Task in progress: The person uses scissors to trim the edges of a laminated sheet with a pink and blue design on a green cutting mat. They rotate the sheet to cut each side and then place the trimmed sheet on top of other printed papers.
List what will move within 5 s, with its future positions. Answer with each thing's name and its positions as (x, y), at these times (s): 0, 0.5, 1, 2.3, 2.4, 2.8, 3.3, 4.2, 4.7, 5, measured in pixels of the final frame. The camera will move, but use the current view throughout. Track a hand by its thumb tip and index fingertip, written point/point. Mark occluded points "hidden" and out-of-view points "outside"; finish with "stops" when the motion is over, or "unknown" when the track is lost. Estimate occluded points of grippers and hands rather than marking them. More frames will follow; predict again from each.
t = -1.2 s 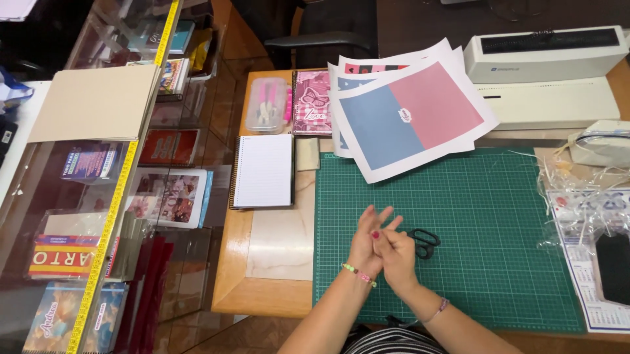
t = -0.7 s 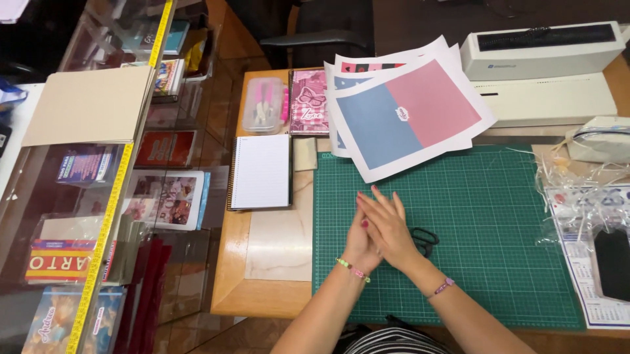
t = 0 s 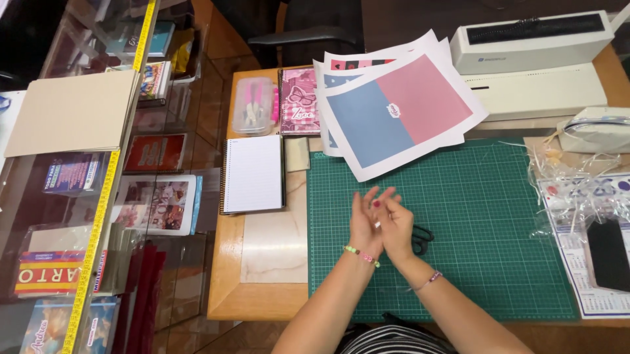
stack of printed sheets with pink and blue top sheet: (399, 107) (399, 107) (399, 107) (394, 106) (392, 106) (390, 104) (382, 102) (384, 103) (392, 134) (391, 149)
left hand: (339, 199)/(368, 190) (380, 198)/(403, 204) (364, 212)/(382, 213) (337, 215)/(347, 213) (328, 224)/(337, 220) (328, 220)/(335, 216) (319, 179)/(303, 174) (329, 132)/(320, 124) (328, 175)/(325, 164) (325, 187)/(323, 176)
right hand: (377, 201)/(373, 215) (388, 196)/(387, 173) (443, 172)/(448, 189) (370, 203)/(367, 172) (369, 204)/(365, 176) (368, 167)/(362, 154) (417, 124)/(431, 95) (441, 109)/(447, 96) (455, 160)/(458, 149) (451, 167)/(448, 150)

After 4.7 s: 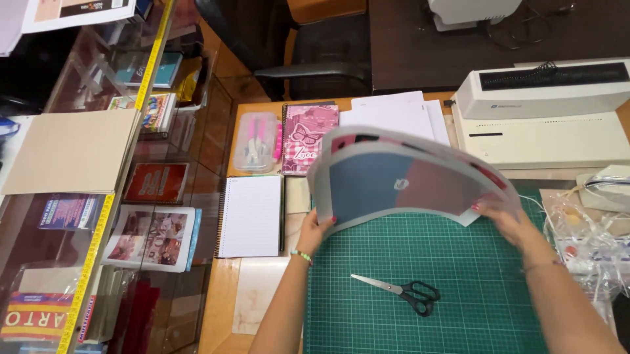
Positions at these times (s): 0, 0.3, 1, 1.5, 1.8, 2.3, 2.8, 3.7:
stack of printed sheets with pink and blue top sheet: (406, 181) (404, 198) (411, 192) (386, 209) (331, 247) (319, 259) (341, 275) (375, 261)
black-handled scissors: (402, 291) (402, 291) (402, 291) (402, 291) (423, 295) (422, 294) (519, 272) (522, 273)
left hand: (336, 219)/(333, 205) (332, 231)/(331, 219) (339, 228)/(343, 217) (312, 216)/(306, 210) (269, 229)/(265, 223) (256, 236)/(255, 228) (299, 233)/(298, 229) (373, 246)/(375, 219)
right hand: (473, 210)/(475, 196) (469, 220)/(465, 200) (465, 216)/(475, 195) (453, 231)/(453, 209) (415, 312)/(406, 283) (416, 295)/(417, 282) (512, 280)/(526, 274) (416, 247)/(426, 225)

